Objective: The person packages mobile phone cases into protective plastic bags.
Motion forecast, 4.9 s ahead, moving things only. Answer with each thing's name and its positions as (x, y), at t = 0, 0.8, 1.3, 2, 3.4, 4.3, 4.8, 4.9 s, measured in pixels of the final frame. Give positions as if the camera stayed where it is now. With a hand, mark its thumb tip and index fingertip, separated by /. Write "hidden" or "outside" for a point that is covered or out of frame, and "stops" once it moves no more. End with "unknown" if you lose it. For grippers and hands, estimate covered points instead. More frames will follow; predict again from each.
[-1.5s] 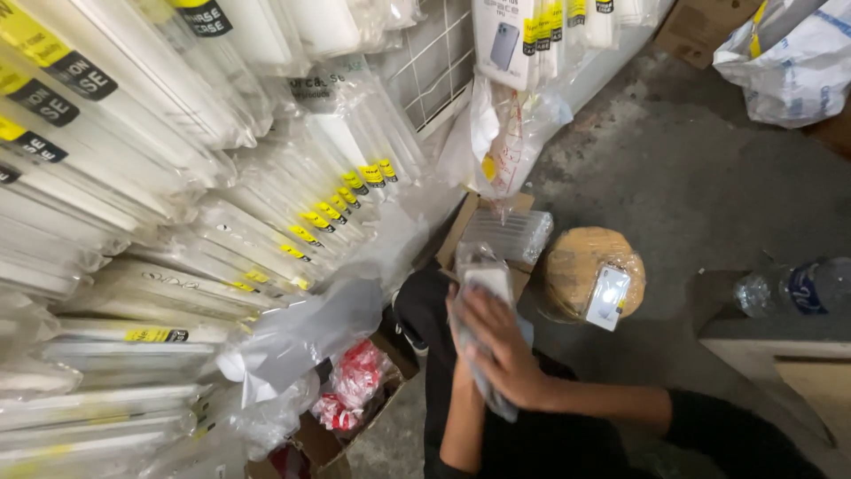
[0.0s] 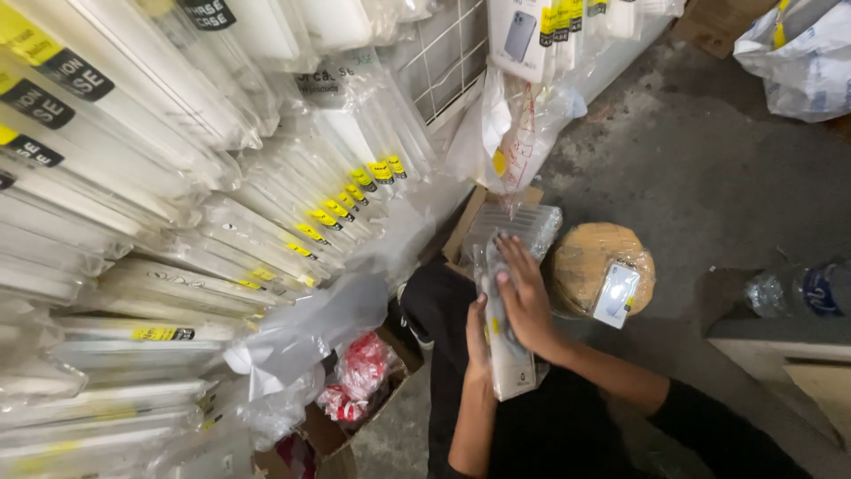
phone case in clear plastic bag: (507, 335) (499, 338) (482, 301) (483, 336) (498, 304) (520, 340) (517, 332) (532, 341)
gray cleaning cloth: (497, 277) (490, 286) (489, 341) (497, 281) (500, 333) (524, 273) (515, 274) (530, 247)
left hand: (471, 300)/(497, 286) (464, 298)/(491, 277) (451, 294)/(471, 292) (457, 321)/(461, 296) (465, 317)/(491, 296) (494, 311)/(525, 297) (496, 303)/(509, 269) (509, 308)/(523, 265)
right hand: (493, 293)/(486, 269) (498, 298)/(499, 261) (481, 347)/(470, 306) (483, 316)/(484, 273) (501, 373)/(485, 336) (522, 308)/(529, 262) (523, 306)/(518, 289) (534, 295)/(526, 286)

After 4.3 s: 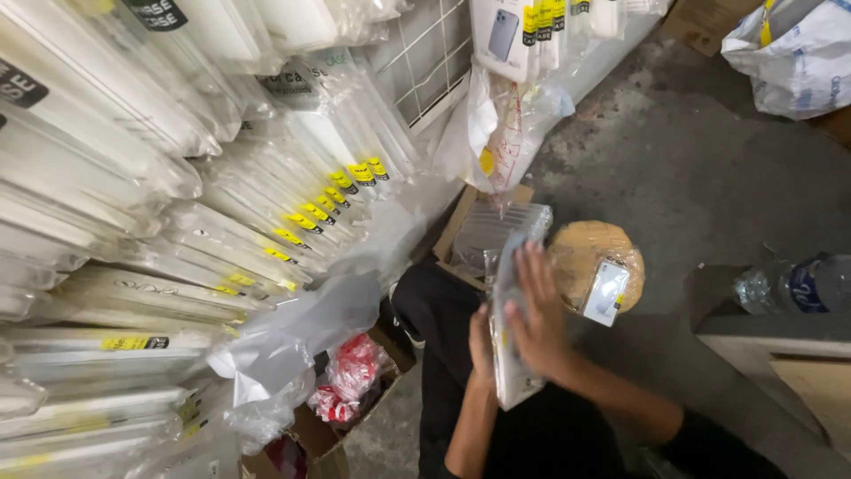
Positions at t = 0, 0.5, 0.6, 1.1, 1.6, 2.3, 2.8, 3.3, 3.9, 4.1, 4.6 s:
phone case in clear plastic bag: (509, 339) (504, 332) (520, 340) (518, 336) (549, 336) (513, 342) (484, 339) (468, 329) (464, 367) (437, 402) outside
gray cleaning cloth: (512, 273) (504, 274) (520, 246) (532, 276) (552, 242) (521, 311) (497, 347) (463, 321) (440, 272) (406, 342) outside
left hand: (483, 310)/(514, 296) (483, 303)/(497, 269) (495, 308)/(511, 265) (505, 294)/(533, 266) (536, 320)/(535, 276) (506, 301)/(497, 257) (474, 297)/(476, 264) (461, 299)/(464, 267) (439, 370)/(419, 311) (427, 433)/(376, 379) outside
right hand: (509, 309)/(517, 262) (512, 306)/(507, 288) (523, 294)/(516, 285) (545, 289)/(529, 282) (589, 250)/(560, 251) (530, 326)/(516, 302) (509, 363)/(504, 328) (471, 342)/(470, 304) (458, 300)/(458, 290) (418, 320)/(425, 331) outside

